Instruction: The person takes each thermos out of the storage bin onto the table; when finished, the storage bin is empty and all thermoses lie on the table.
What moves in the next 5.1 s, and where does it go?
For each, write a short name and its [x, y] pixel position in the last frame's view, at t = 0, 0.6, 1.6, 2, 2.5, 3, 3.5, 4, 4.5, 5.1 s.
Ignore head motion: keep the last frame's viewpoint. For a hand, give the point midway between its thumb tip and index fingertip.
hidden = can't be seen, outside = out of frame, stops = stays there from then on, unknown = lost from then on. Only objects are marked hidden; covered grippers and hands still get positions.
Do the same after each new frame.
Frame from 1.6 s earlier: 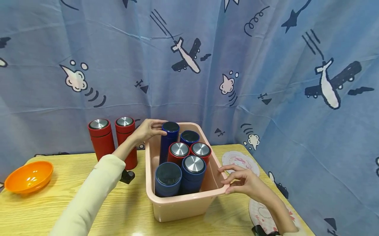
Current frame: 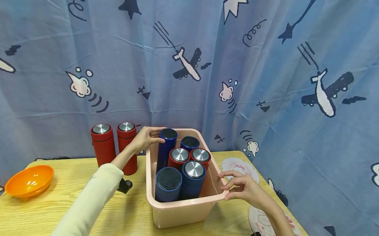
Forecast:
glossy blue thermos with black lid: [165, 147] [163, 146] [155, 120] [141, 118] [124, 128] [117, 142] [111, 158] [116, 167] [121, 166] [126, 164]
left hand: [173, 134] [169, 128] [156, 92] [141, 89] [123, 100] [116, 115] [112, 133] [119, 145] [125, 144] [130, 143]

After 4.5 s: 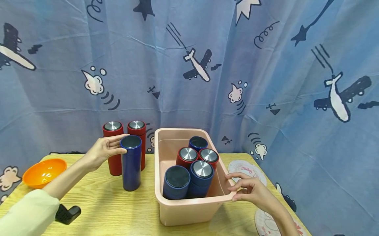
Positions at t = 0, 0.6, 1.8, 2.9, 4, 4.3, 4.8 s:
left hand: [135, 142] [141, 141] [141, 140] [138, 140] [124, 146] [124, 148] [136, 155]

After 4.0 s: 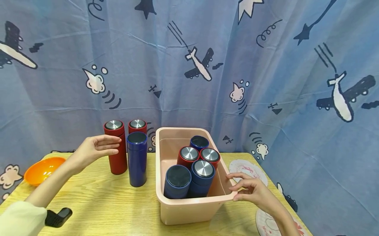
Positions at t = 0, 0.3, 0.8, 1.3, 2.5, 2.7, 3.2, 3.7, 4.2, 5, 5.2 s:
red thermos with silver lid: [187, 158] [187, 158] [187, 158] [187, 158] [187, 158] [187, 158] [187, 158] [188, 158] [188, 159] [183, 154] [182, 153]
left hand: [126, 145] [126, 147] [138, 154] [155, 157] [184, 150] [187, 150] [192, 149] [193, 153] [194, 154] [191, 147] [189, 143]

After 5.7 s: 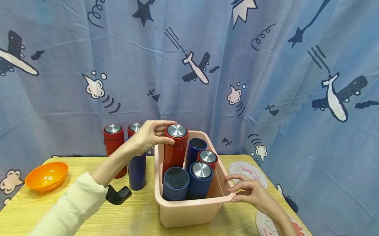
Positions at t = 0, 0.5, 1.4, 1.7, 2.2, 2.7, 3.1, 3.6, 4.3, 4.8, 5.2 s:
red thermos with silver lid: [175, 150] [171, 144] [146, 135] [137, 140] [126, 152] [121, 172] [118, 183] [109, 184] [100, 173] [102, 168] [108, 166]
left hand: [183, 132] [177, 119] [147, 100] [136, 106] [127, 121] [125, 145] [122, 158] [112, 159] [103, 150] [105, 145] [113, 143]

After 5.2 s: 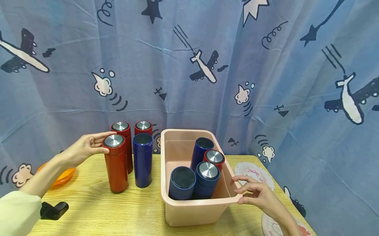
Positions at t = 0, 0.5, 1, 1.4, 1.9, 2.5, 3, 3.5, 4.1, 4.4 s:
left hand: [121, 141] [124, 142] [123, 143] [121, 143] [119, 144] [106, 143] [106, 149] [118, 160] [147, 173] [162, 175]

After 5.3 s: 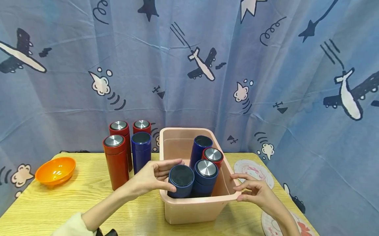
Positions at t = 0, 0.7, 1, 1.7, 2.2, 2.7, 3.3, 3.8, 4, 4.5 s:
matte navy thermos with black lid: [181, 183] [181, 182] [180, 178] [180, 168] [177, 154] [162, 158] [141, 166] [127, 175] [129, 177] [127, 187]
left hand: [186, 173] [190, 176] [189, 167] [190, 148] [185, 122] [168, 117] [143, 127] [129, 140] [132, 149] [133, 160]

